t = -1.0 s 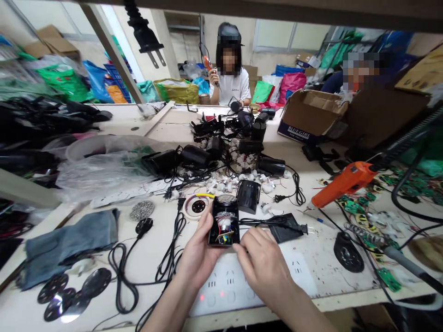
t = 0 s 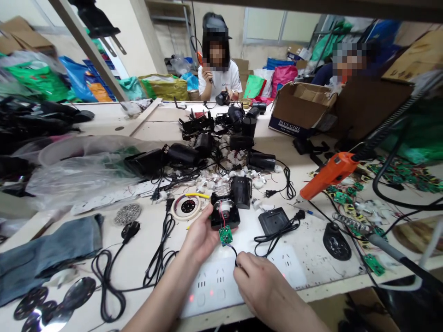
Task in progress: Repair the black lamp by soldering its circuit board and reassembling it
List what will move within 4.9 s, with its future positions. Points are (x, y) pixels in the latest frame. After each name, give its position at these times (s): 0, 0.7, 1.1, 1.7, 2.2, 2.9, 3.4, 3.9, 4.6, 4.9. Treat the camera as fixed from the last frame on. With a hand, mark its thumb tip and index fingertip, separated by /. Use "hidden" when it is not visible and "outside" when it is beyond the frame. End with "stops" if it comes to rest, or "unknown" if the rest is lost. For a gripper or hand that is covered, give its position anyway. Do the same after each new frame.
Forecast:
black lamp body: (225, 213) (221, 215) (221, 218) (225, 220) (224, 220) (220, 232) (232, 223) stops
wired green circuit board: (226, 236) (220, 237) (218, 243) (220, 250) (223, 244) (250, 236) (270, 222) (278, 222) (281, 222) (282, 223)
black power cord with plug: (271, 240) (273, 236) (272, 235) (327, 231) stops
grey and black soldering iron: (388, 248) (388, 248) (388, 248) (388, 248) (388, 248) (388, 248) (388, 248) (388, 248) (422, 268) outside
left hand: (215, 206)/(220, 202) (208, 207)/(215, 202) (210, 211)/(217, 205) (213, 214)/(224, 211) (210, 213)/(214, 206) (210, 224)/(208, 217) (261, 223)/(266, 229) (267, 225)/(269, 225) (269, 222)/(272, 224) (271, 223)/(274, 224)
right hand: (245, 275)/(242, 288) (238, 263)/(234, 272) (239, 244)/(236, 259) (225, 241)/(230, 258) (218, 250)/(226, 247) (255, 241)/(243, 228) (280, 227)/(265, 212) (291, 222)/(282, 209) (403, 248)/(393, 238) (427, 286)/(421, 270)

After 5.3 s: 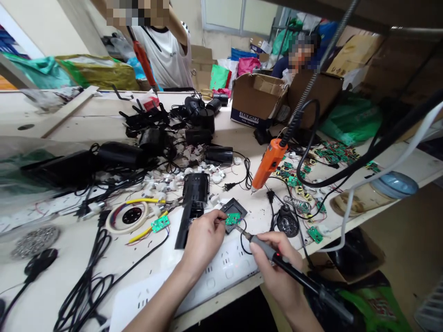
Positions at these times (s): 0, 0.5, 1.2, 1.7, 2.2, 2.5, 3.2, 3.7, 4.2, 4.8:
grey and black soldering iron: (272, 255) (262, 251) (260, 250) (265, 248) (260, 249) (260, 249) (261, 248) (260, 249) (262, 248) (271, 248)
right hand: (255, 243)/(258, 239) (245, 238)/(248, 238) (244, 239)/(248, 237) (249, 236)/(252, 235) (245, 239)/(249, 238) (245, 238)/(249, 237) (247, 237)/(249, 236) (244, 237)/(248, 237) (246, 236)/(249, 236) (256, 237)/(259, 234)

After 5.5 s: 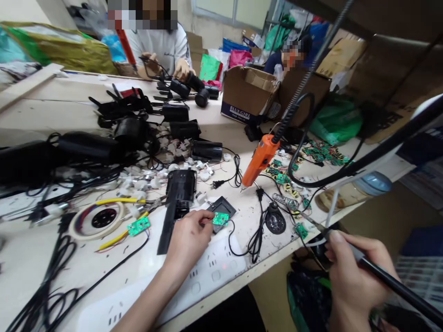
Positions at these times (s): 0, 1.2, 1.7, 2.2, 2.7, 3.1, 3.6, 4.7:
black lamp body: (170, 229) (170, 229) (173, 232) (174, 234) (161, 235) (161, 232) (155, 231) (152, 236)
wired green circuit board: (221, 219) (216, 217) (215, 218) (206, 214) (171, 251) (181, 236) (181, 239) (174, 251)
black power cord with plug: (256, 240) (242, 240) (255, 214) (255, 214) (255, 214) (253, 235) (251, 254) (227, 306)
grey and black soldering iron: (352, 251) (307, 225) stops
left hand: (209, 222)/(216, 218) (165, 220)/(165, 215) (171, 225)/(164, 214) (162, 228)/(167, 220) (149, 232)/(152, 222) (148, 229)/(153, 221) (142, 231)/(147, 224) (134, 233)/(145, 224)
right hand: (332, 230)/(339, 235) (234, 226)/(228, 226) (220, 221)/(219, 214) (212, 219)/(210, 221) (246, 226)/(238, 222) (269, 214)/(256, 202) (272, 214)/(261, 212) (239, 255)/(223, 262)

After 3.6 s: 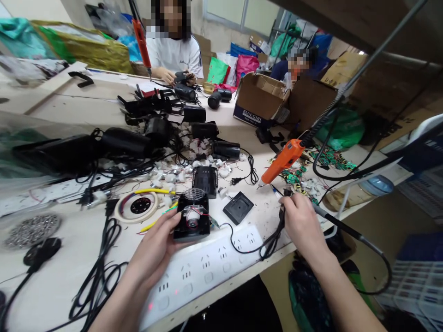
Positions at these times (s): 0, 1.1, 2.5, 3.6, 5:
black lamp body: (192, 216) (189, 220) (190, 223) (188, 215) (191, 226)
wired green circuit board: (214, 224) (208, 234) (209, 230) hidden (188, 258)
black power cord with plug: (271, 240) (258, 277) (260, 255) (248, 243) (248, 243)
left hand: (181, 215)/(184, 210) (174, 217)/(182, 210) (182, 218)/(181, 212) (174, 221)/(176, 206) (182, 245)/(174, 229)
right hand: (289, 206)/(279, 205) (265, 238)/(252, 243) (277, 216)/(277, 222) (205, 223)/(207, 227) (186, 261)/(179, 269)

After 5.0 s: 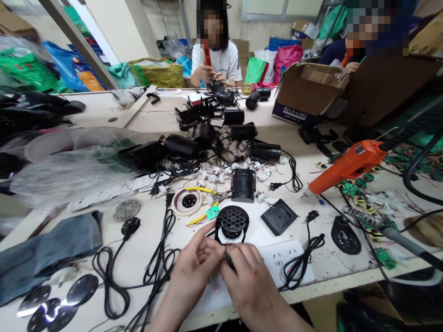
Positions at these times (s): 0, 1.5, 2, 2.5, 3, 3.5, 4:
grey and black soldering iron: (403, 243) (403, 243) (416, 248) (314, 299) (282, 288) (280, 287) (289, 285)
right hand: (227, 263)/(220, 268) (389, 268)/(384, 268) (420, 248)/(411, 227) (299, 292)/(289, 283) (267, 278)/(258, 274) (264, 280)/(256, 272) (272, 276)/(264, 270)

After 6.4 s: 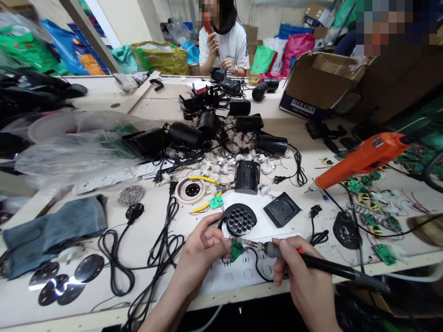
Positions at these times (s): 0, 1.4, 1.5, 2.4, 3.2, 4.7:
grey and black soldering iron: (294, 255) (300, 262) (305, 263) (335, 270) (284, 270) hidden
right hand: (281, 241)/(275, 253) (291, 249)/(288, 265) (296, 250)/(294, 266) (321, 255)/(318, 269) (266, 260)/(262, 256) unknown

